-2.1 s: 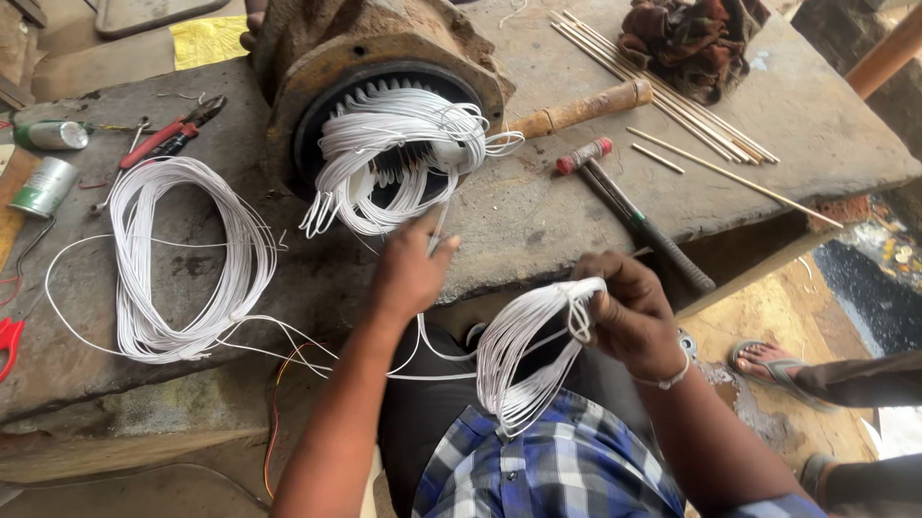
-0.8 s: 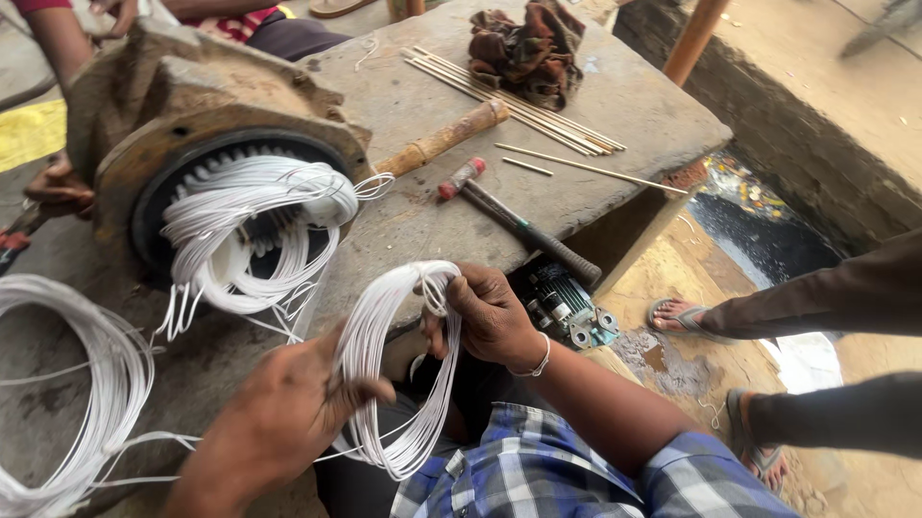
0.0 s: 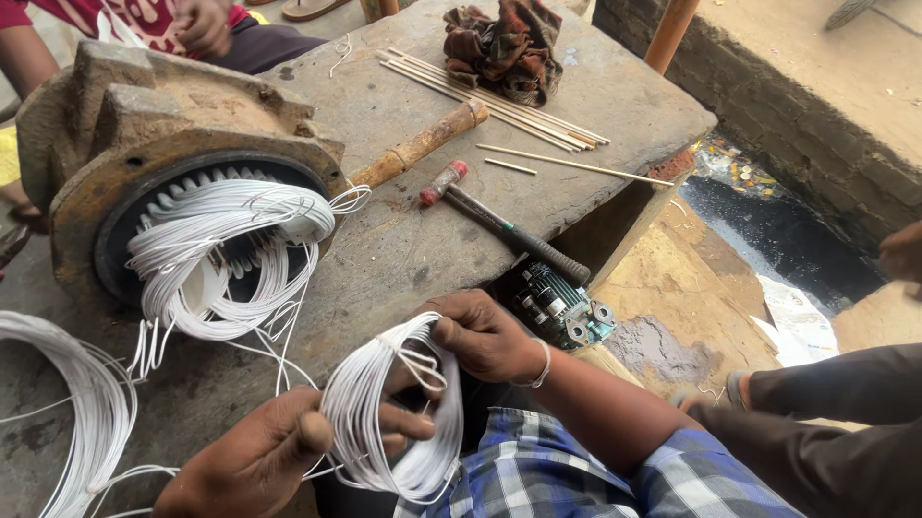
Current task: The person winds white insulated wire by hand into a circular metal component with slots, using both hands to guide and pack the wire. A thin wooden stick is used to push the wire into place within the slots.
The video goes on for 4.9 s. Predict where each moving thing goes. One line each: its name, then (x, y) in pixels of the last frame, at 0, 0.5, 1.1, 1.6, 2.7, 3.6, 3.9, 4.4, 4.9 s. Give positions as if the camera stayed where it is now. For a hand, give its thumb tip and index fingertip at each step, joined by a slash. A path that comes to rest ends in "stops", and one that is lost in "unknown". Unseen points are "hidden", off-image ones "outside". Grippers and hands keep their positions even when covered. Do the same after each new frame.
tied coil of white wire: (392, 406) (363, 382) (335, 347) (329, 342) (337, 302) (345, 299) (375, 301) (354, 303) (372, 342)
left hand: (315, 405)/(399, 406) (296, 349)/(315, 344) (244, 297)/(257, 288) (248, 291)/(276, 265) (242, 292)/(218, 254) (241, 317)/(273, 290) (265, 302)/(313, 282) (243, 279)/(289, 282) (290, 303)/(328, 314)
right hand: (437, 326)/(411, 339) (413, 330)/(393, 345) (420, 348)/(392, 375) (396, 310)/(386, 289) (454, 371)/(456, 358) (518, 316)/(501, 332) (454, 354)/(429, 349) (427, 437)/(396, 377) (445, 259)/(425, 238)

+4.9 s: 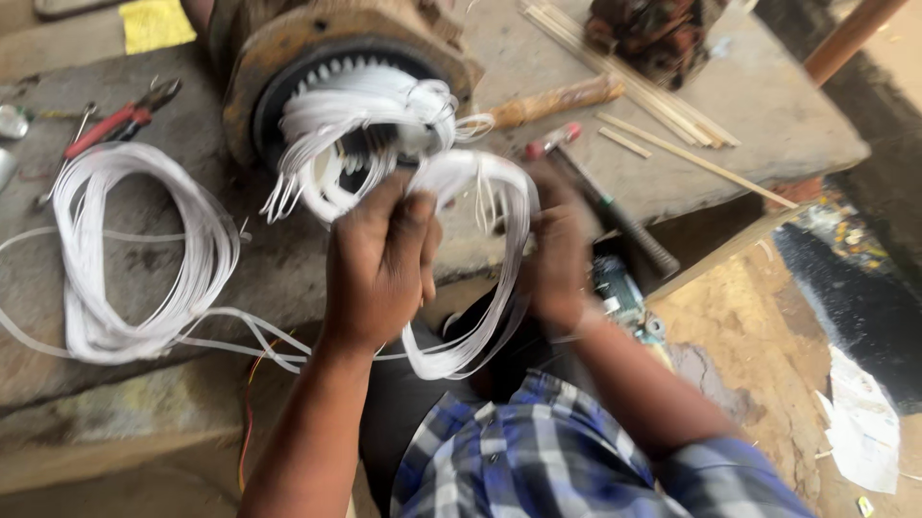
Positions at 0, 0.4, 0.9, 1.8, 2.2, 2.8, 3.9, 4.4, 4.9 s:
tied coil of white wire: (464, 262) (445, 281) (434, 294) (447, 289) (453, 307) (461, 296) (447, 294) (447, 295) (435, 278)
left hand: (425, 190)/(446, 216) (411, 224)/(433, 232) (401, 239)/(411, 244) (402, 248)/(416, 255) (393, 245)/(418, 263) (387, 226)/(390, 193) (396, 254)/(387, 206) (394, 266)/(384, 238) (374, 244)/(359, 214)
right hand: (547, 210)/(529, 187) (511, 236)/(496, 234) (477, 275)/(455, 274) (494, 254)/(478, 254) (510, 279)/(488, 278) (488, 255)/(477, 220) (460, 262)/(442, 216) (469, 253)/(444, 208) (457, 240)/(435, 198)

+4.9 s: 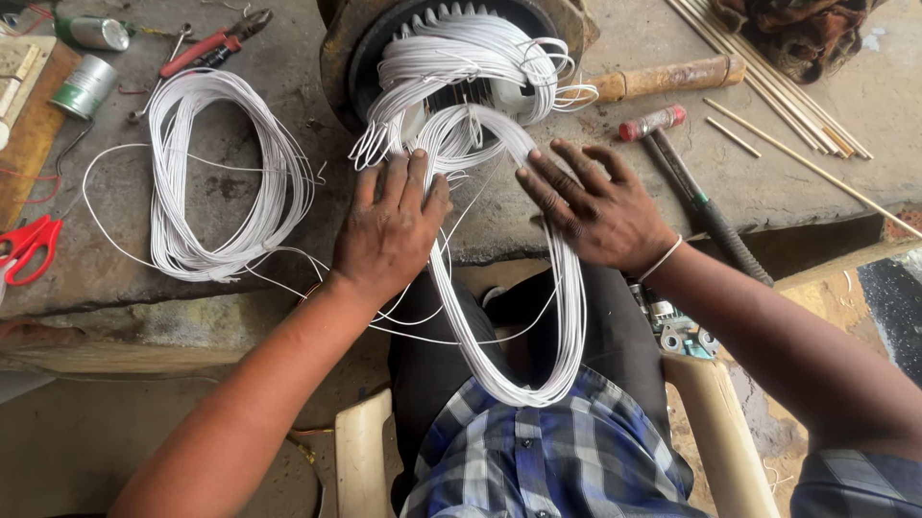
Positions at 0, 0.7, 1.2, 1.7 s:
tied coil of white wire: (501, 253) (503, 233) (501, 222) (500, 226)
left hand: (445, 208)/(434, 175) (420, 185)/(422, 153) (413, 187)/(419, 146) (388, 208)/(447, 151)
right hand: (531, 218)/(518, 169) (538, 174)/(516, 129) (530, 171)/(518, 130) (527, 177)/(507, 133)

